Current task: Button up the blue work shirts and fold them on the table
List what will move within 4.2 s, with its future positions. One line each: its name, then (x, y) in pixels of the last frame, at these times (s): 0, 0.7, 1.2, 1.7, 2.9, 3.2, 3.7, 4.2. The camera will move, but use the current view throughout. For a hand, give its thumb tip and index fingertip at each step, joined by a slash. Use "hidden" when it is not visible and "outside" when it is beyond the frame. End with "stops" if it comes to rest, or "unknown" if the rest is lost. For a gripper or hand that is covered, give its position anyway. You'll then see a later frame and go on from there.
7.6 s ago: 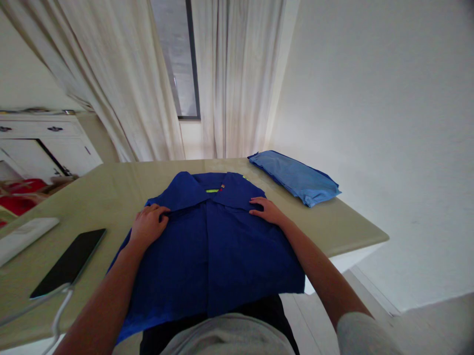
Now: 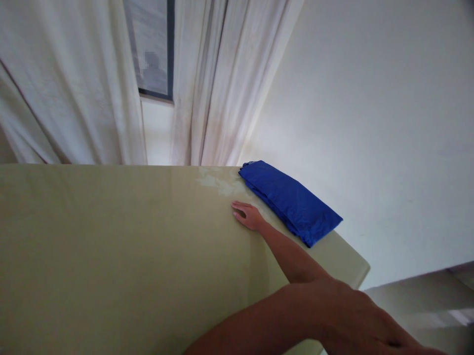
royal blue work shirt: (290, 200) (290, 200) (290, 200) (290, 200) (180, 101) (140, 203) (119, 218) (87, 239)
light blue work shirt: (298, 200) (298, 200) (298, 200) (298, 200) (298, 200) (301, 195) (283, 177) (257, 153)
left hand: outside (318, 318)/(320, 299) unknown
right hand: (234, 214)/(230, 206) (235, 212)/(229, 207) (237, 219)/(231, 212) (240, 211)/(237, 204) (260, 71)/(254, 91) (270, 196)/(272, 193) unknown

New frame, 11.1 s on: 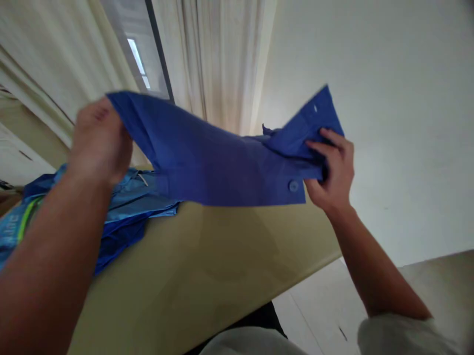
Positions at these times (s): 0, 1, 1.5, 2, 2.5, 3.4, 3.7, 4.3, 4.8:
navy work shirt with reflective stripe: (230, 163) (239, 247) (241, 249) (240, 250) (240, 250) (223, 235) (225, 230) (223, 231) (227, 236)
left hand: (147, 129)/(158, 138) (192, 215)/(184, 204) (202, 207)/(198, 203) (191, 206)/(185, 203) (174, 205)/(172, 203) (193, 205)/(191, 197) (203, 243)/(205, 225) (212, 286)/(216, 271) (189, 338)/(198, 319)
right hand: (308, 172)/(307, 151) (255, 222)/(254, 207) (256, 220)/(255, 207) (256, 220)/(255, 207) (256, 219)/(256, 207) (232, 209)/(234, 195) (232, 204)/(234, 193) (235, 204)/(235, 196) (239, 202)/(237, 195)

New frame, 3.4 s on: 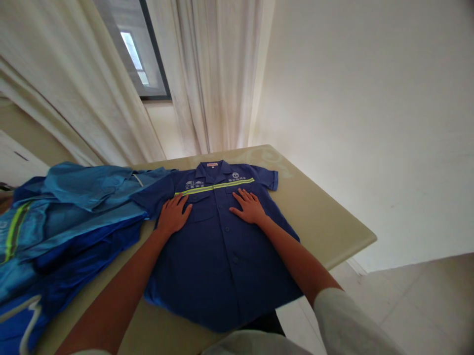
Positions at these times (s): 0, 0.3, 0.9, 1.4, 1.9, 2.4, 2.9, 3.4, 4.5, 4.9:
left hand: (190, 206)/(188, 197) (201, 247)/(202, 227) (210, 292)/(213, 277) (185, 349)/(194, 329) (220, 207)/(222, 205) (218, 200)/(217, 197) (221, 199)/(220, 195) (222, 200)/(220, 198) (227, 203)/(227, 213) (226, 220)/(228, 221)
right hand: (230, 210)/(233, 195) (230, 204)/(233, 193) (234, 204)/(234, 195) (238, 203)/(236, 195) (224, 207)/(224, 206) (224, 203)/(224, 205) (224, 205)/(224, 206) (225, 206)/(225, 206) (234, 228)/(233, 227) (233, 226)/(232, 227)

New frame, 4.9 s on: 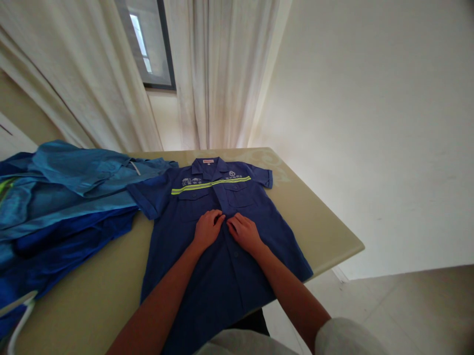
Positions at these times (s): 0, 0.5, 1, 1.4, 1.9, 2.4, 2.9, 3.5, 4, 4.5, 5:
left hand: (223, 216)/(224, 218) (227, 221)/(228, 221) (242, 235)/(236, 244) (242, 230)/(232, 241) (245, 249)/(246, 242) (242, 250)/(249, 242) stops
right hand: (229, 223)/(228, 224) (236, 216)/(238, 217) (239, 253)/(236, 255) (239, 246)/(245, 249) (239, 264)/(243, 242) (245, 314)/(241, 272) (248, 307)/(241, 280) (251, 302)/(242, 281) stops

